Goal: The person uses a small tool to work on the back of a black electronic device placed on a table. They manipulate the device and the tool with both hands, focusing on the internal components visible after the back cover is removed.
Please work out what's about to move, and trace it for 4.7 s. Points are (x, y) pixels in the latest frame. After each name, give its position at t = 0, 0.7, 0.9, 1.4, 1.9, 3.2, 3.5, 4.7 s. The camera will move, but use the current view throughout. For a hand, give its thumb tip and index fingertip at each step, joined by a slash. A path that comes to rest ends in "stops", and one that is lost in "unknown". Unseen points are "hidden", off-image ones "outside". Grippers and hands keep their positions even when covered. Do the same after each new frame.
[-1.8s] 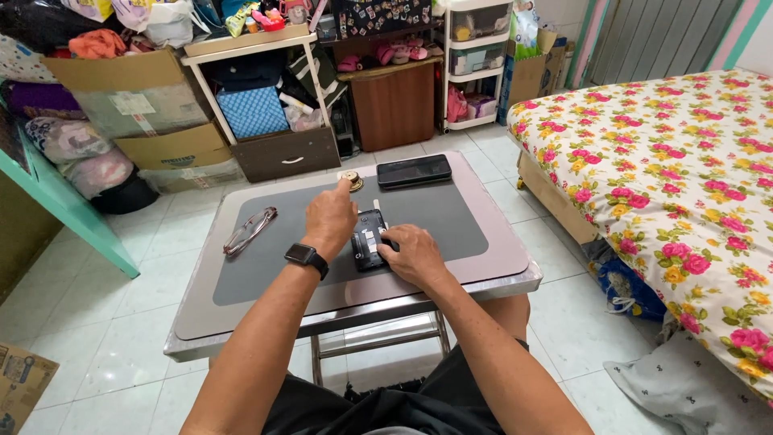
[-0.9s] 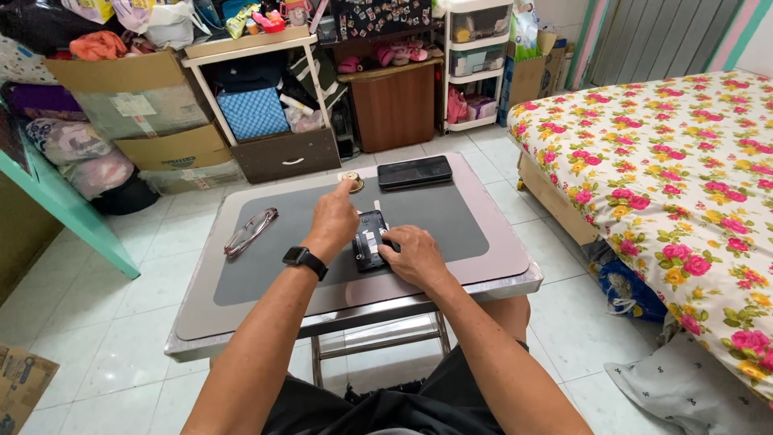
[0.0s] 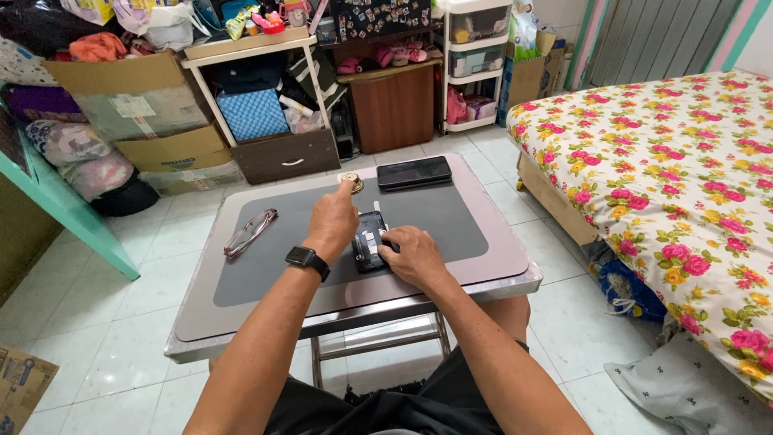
right hand: (379, 248)/(381, 239) (379, 248)/(380, 239) (379, 247)/(381, 238) (380, 247)/(380, 239) (378, 247)/(380, 240) (391, 241)/(396, 246) (389, 241)/(396, 247) (384, 242)/(398, 255)

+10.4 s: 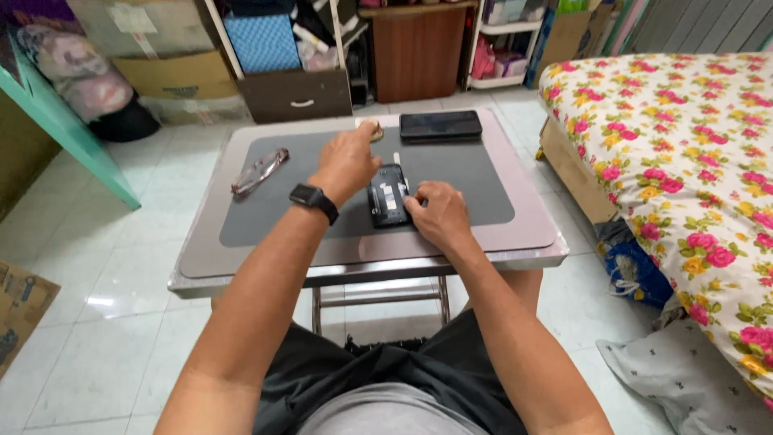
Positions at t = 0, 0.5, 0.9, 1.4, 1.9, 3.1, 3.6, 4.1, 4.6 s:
small brown-handled screwdriver: hidden hidden (370, 173) (374, 148) (373, 154) (365, 152) (369, 148) (365, 143) (365, 142)
black phone without back cover: (389, 196) (390, 195) (391, 195) (391, 193) (391, 193) (383, 186) (381, 180) stops
left hand: (375, 160)/(374, 134) (369, 158)/(370, 130) (365, 156)/(366, 127) (377, 153)/(382, 113) (376, 163)/(366, 175) (384, 222)/(358, 193) (376, 214)/(361, 203) (370, 205)/(372, 185) (364, 205)/(379, 196)
right hand: (405, 200)/(418, 208) (406, 199)/(421, 210) (406, 198)/(421, 209) (399, 158)/(403, 165) (363, 135)/(358, 127) (370, 143)/(353, 140) (365, 145)/(361, 140) (363, 142)/(351, 133) (365, 143)/(351, 134)

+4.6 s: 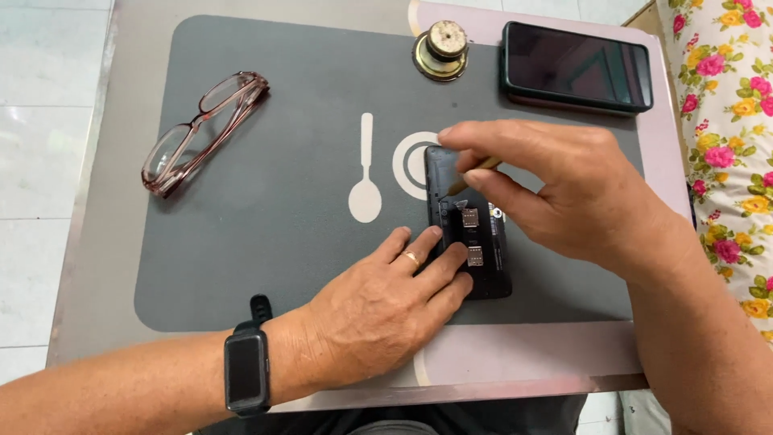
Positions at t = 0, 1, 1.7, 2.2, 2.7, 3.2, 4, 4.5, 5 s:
small brown-handled screwdriver: (476, 173) hidden hidden (463, 184) (473, 178) (476, 175) (501, 158) (553, 124) (549, 121)
right hand: (472, 168)/(447, 143) (467, 155)/(458, 157) (475, 161)/(440, 149) (469, 153)/(442, 152) (475, 175)/(441, 150) (465, 156)/(452, 138) (481, 150)/(485, 120) (537, 106)/(547, 72) (531, 104)/(535, 72)

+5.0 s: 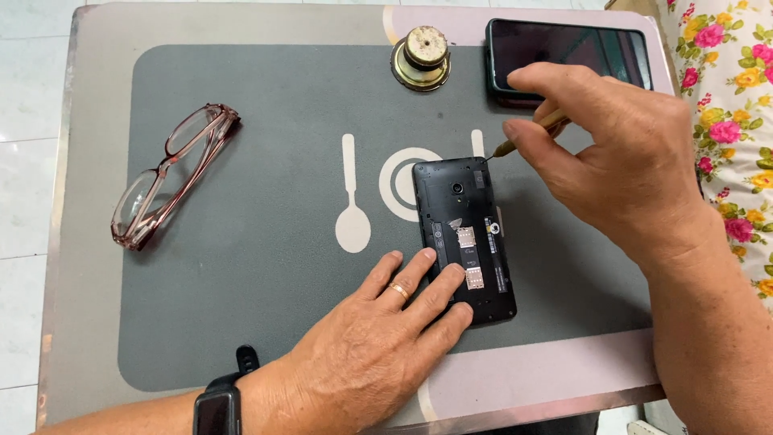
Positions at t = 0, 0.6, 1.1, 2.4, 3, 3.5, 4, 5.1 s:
small brown-handled screwdriver: (537, 129) (525, 133) (516, 126) (510, 176) (530, 173) (541, 167) (553, 160) (554, 161)
black phone without back cover: (464, 239) (473, 249) (463, 249) (460, 263) (454, 255) (498, 299) (480, 279) (483, 268)
left hand: (434, 343)/(463, 308) (444, 306)/(459, 266) (495, 238)/(471, 150) (452, 278)/(464, 218) (486, 274)/(477, 260) (515, 377)/(497, 269) (489, 340)/(477, 236) (487, 294)/(486, 233)
right hand: (517, 111)/(517, 78) (524, 95)/(506, 76) (509, 111)/(508, 54) (489, 131)/(479, 107) (490, 156)/(500, 132) (511, 153)/(492, 119) (531, 162)/(516, 126) (545, 165)/(522, 121)

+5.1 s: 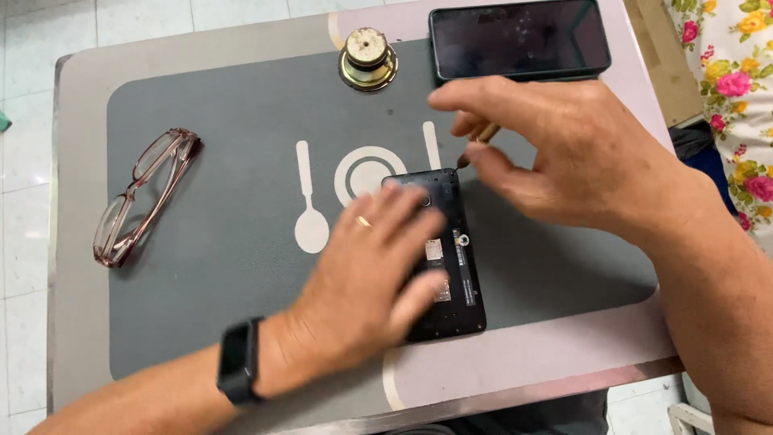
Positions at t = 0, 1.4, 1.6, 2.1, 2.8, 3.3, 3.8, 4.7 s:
left hand: (440, 278)/(437, 218) (433, 278)/(411, 189) (435, 281)/(387, 168) (434, 280)/(391, 170) (434, 279)/(395, 172) stops
right hand: (476, 144)/(438, 104) (468, 118)/(449, 99) (462, 139)/(443, 111) (489, 146)/(442, 119) (456, 145)/(442, 104) (466, 139)/(438, 112) (455, 132)/(451, 96) (462, 122)/(448, 102)

